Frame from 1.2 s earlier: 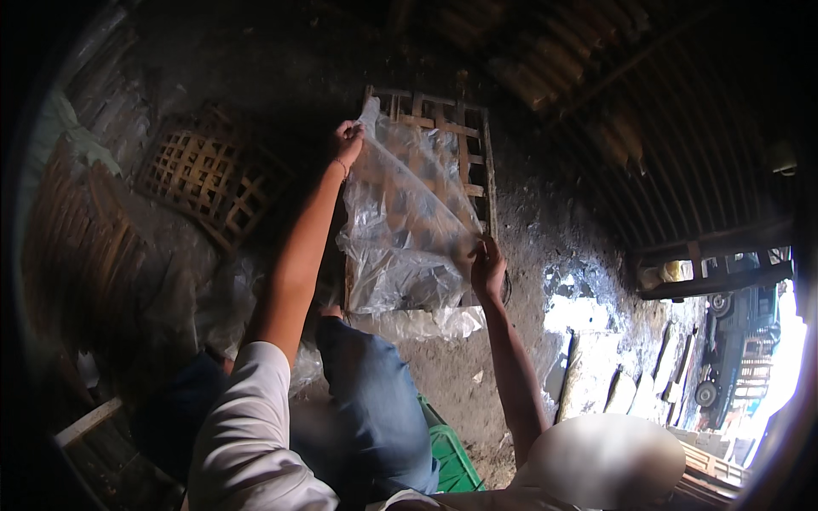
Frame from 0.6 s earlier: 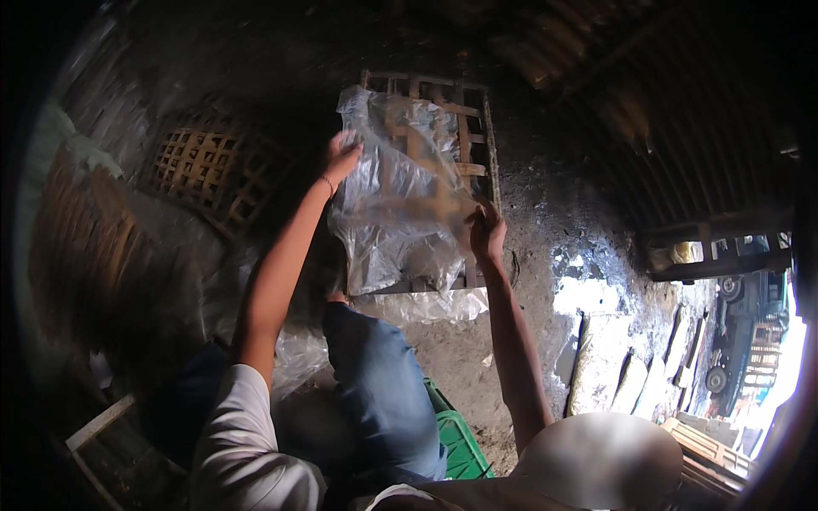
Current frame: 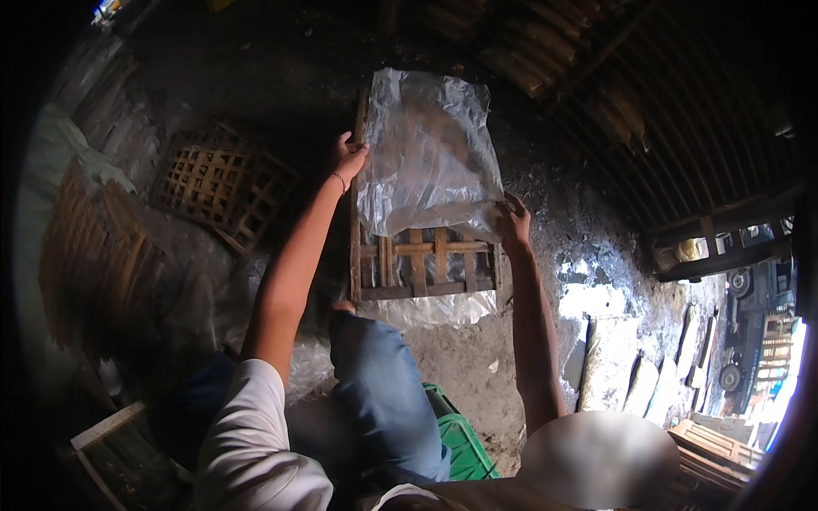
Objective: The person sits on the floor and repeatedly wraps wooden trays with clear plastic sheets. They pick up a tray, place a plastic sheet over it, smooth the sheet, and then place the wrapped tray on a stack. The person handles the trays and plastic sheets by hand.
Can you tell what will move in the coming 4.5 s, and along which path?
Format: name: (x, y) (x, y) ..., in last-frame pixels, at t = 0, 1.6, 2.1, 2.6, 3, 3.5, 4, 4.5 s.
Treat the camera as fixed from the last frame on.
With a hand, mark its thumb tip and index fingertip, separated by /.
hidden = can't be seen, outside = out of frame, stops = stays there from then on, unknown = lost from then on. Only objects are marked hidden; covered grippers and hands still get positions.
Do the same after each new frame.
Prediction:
clear plastic sheet: (428, 156) (424, 205) (424, 199) (427, 186) (434, 190) stops
left hand: (372, 145)/(350, 131) (379, 256)/(374, 261) (388, 206)/(377, 202) (382, 207)/(370, 205) (389, 239)/(368, 206) (308, 293)/(313, 244) (277, 317)/(276, 285) (245, 289)/(239, 270)
right hand: (500, 205)/(504, 193) (489, 257)/(488, 249) (487, 218)/(482, 202) (495, 226)/(502, 213) (504, 238)/(517, 221) (497, 217)/(508, 199) (291, 249)/(283, 240) (239, 237)/(240, 223)

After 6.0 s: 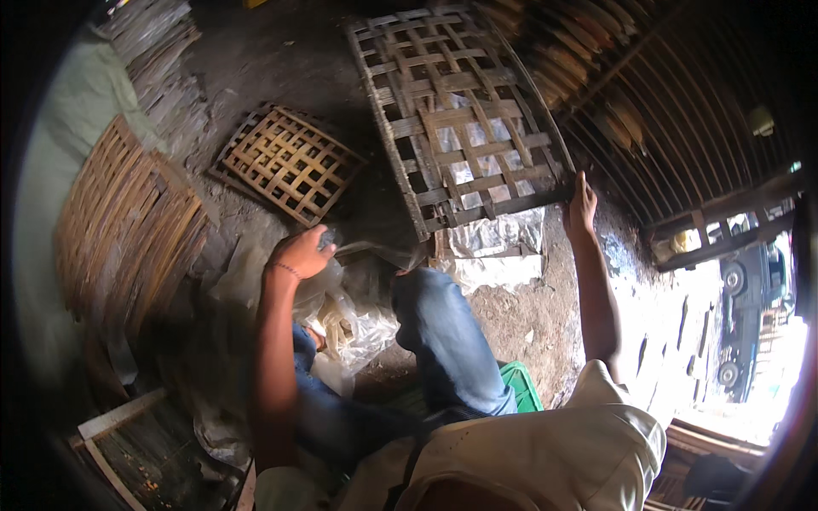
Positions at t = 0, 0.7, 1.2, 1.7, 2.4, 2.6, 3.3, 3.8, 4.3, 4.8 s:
weathered gray bamboo lattice tray: (458, 118) (495, 173) (478, 169) (486, 170) (466, 165) stops
small torn whitish plastic sheet: hidden hidden hidden hidden hidden hidden (248, 275) (221, 226) (316, 174) (334, 197)
left hand: (332, 247)/(322, 231) (323, 242)/(313, 222) (337, 238)/(325, 219) (341, 233)/(330, 216) (339, 214)/(325, 199) (359, 219)/(345, 213) (387, 218)/(374, 210) (275, 181)/(232, 159) (239, 168)/(260, 162) (239, 228)/(233, 229)
right hand: (583, 173)/(566, 176) (544, 218)/(554, 220) (532, 220)/(537, 229) (542, 217)/(543, 223) (474, 176)/(470, 159) (401, 192)/(394, 185) (262, 287)/(276, 274) (262, 180)/(258, 173) (361, 127)/(334, 122) (377, 197)/(371, 184)

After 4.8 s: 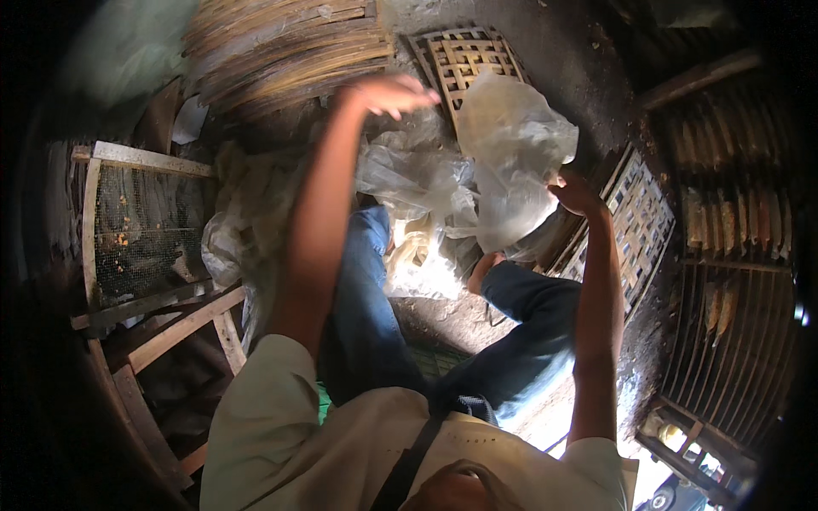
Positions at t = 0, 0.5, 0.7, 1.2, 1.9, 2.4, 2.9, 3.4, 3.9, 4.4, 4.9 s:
small torn whitish plastic sheet: (514, 153) (529, 159) (573, 137) (576, 141) (423, 118) (461, 136) (490, 171) (442, 181) (467, 254) stops
crumpled clear plastic sheet: (409, 172) (409, 172) (409, 172) (416, 174) (297, 96) (330, 152) stops
large translucent white plastic sheet: hidden hidden hidden hidden hidden (245, 194) (253, 195) (212, 188) (268, 142) (322, 89) (332, 80)
left hand: (442, 103)/(422, 98) (356, 208)/(356, 204) (373, 206)/(372, 201) (371, 164)/(373, 158) (258, 70)/(262, 56) (263, 238)/(254, 223) (269, 215)/(258, 212) (190, 166)/(188, 153) (221, 93)/(226, 63) (229, 105)/(235, 75) (190, 106)/(196, 96)
right hand: (547, 186)/(549, 172) (574, 152)/(574, 147) (594, 149)/(597, 143) (604, 152)/(606, 151) (426, 133)/(431, 125) (512, 127)/(515, 125) (529, 150)/(533, 146) (461, 136)/(470, 111) (326, 166)/(324, 157) (429, 83)/(424, 84) (465, 72)/(461, 78)

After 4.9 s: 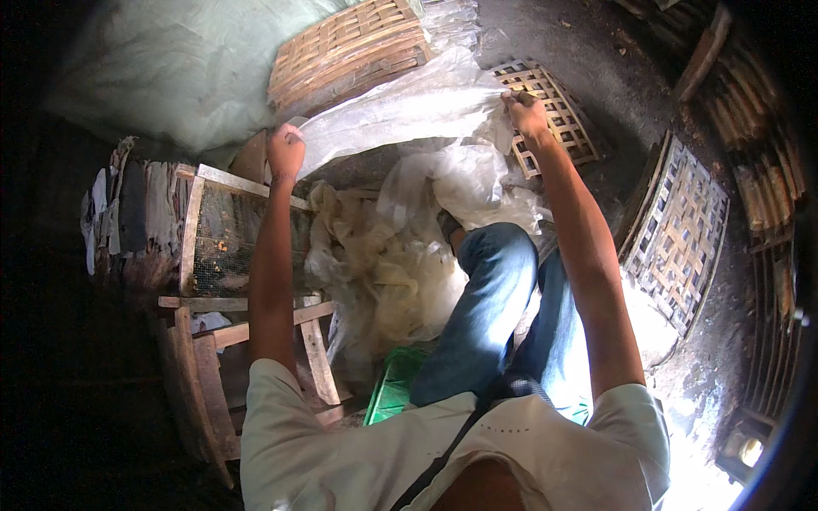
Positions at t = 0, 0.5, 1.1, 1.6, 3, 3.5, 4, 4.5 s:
large translucent white plastic sheet: (403, 115) (437, 129) (459, 137) (503, 153) (675, 244) (683, 234) stops
left hand: (293, 137)/(297, 130) (344, 143)/(347, 138) (424, 107)/(426, 111) (447, 116)/(440, 108) (641, 241)/(648, 217) (629, 239)/(646, 211) (541, 189)/(545, 162) (564, 184)/(556, 170)
right hand: (503, 95)/(503, 101) (548, 88)/(565, 90) (495, 119)/(483, 118) (581, 132)/(578, 127) (690, 303)/(700, 291) (687, 309)/(705, 297) (651, 236)/(664, 215) (525, 179)/(533, 164)

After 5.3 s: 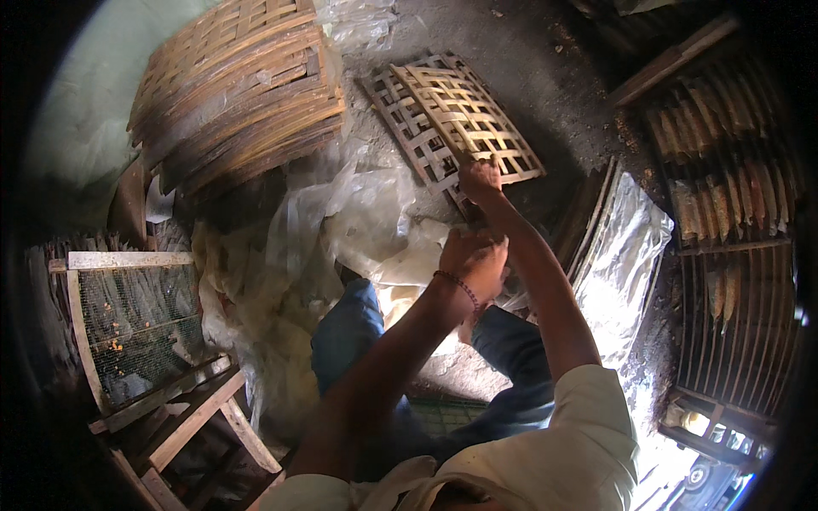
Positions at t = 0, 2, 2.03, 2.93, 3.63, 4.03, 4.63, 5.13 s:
tan bamboo lattice tray: (468, 123) (604, 279) (606, 279) (620, 273) (629, 279) stops
left hand: (504, 269)/(497, 239) (474, 249)/(469, 218) (475, 250)/(470, 220) (477, 250)/(470, 219) (478, 240)/(468, 223) (446, 225)/(438, 189) (441, 232)/(432, 200) (446, 232)/(442, 202)
right hand: (463, 170)/(467, 161) (631, 342)/(625, 351) (633, 342)/(626, 351) (629, 341)/(642, 344) (514, 274)/(499, 254) (405, 341)/(393, 312) (407, 329)/(407, 308) (412, 327)/(411, 309)

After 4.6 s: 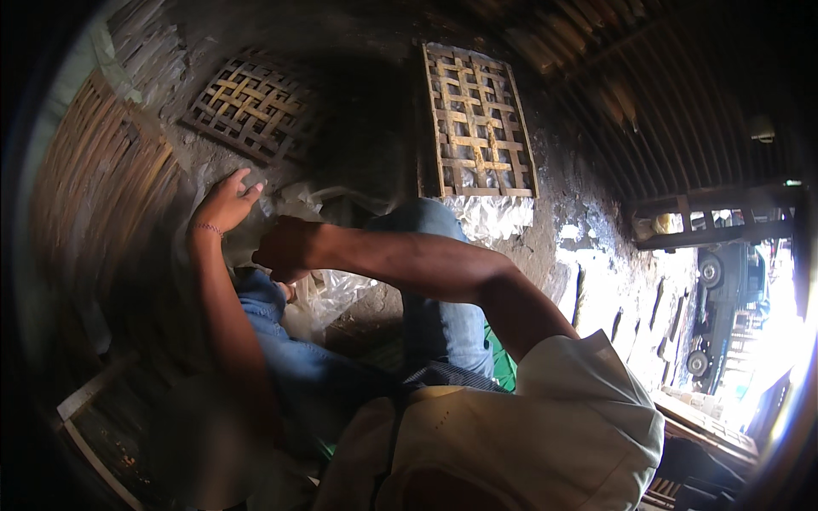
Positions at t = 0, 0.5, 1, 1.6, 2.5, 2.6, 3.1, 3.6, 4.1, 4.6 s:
tan bamboo lattice tray: (478, 123) (478, 123) (478, 123) (481, 124) (488, 109) (494, 109) (581, 75) (487, 121) (485, 121) (503, 124)
right hand: (281, 278)/(274, 262) (283, 273)/(277, 261) (356, 146)/(347, 130) (533, 186)/(539, 189) (566, 146)/(549, 145) (570, 136)/(551, 135) (580, 141)/(580, 136) (457, 196)/(480, 175) (475, 192)/(494, 172) (429, 184)/(436, 153)

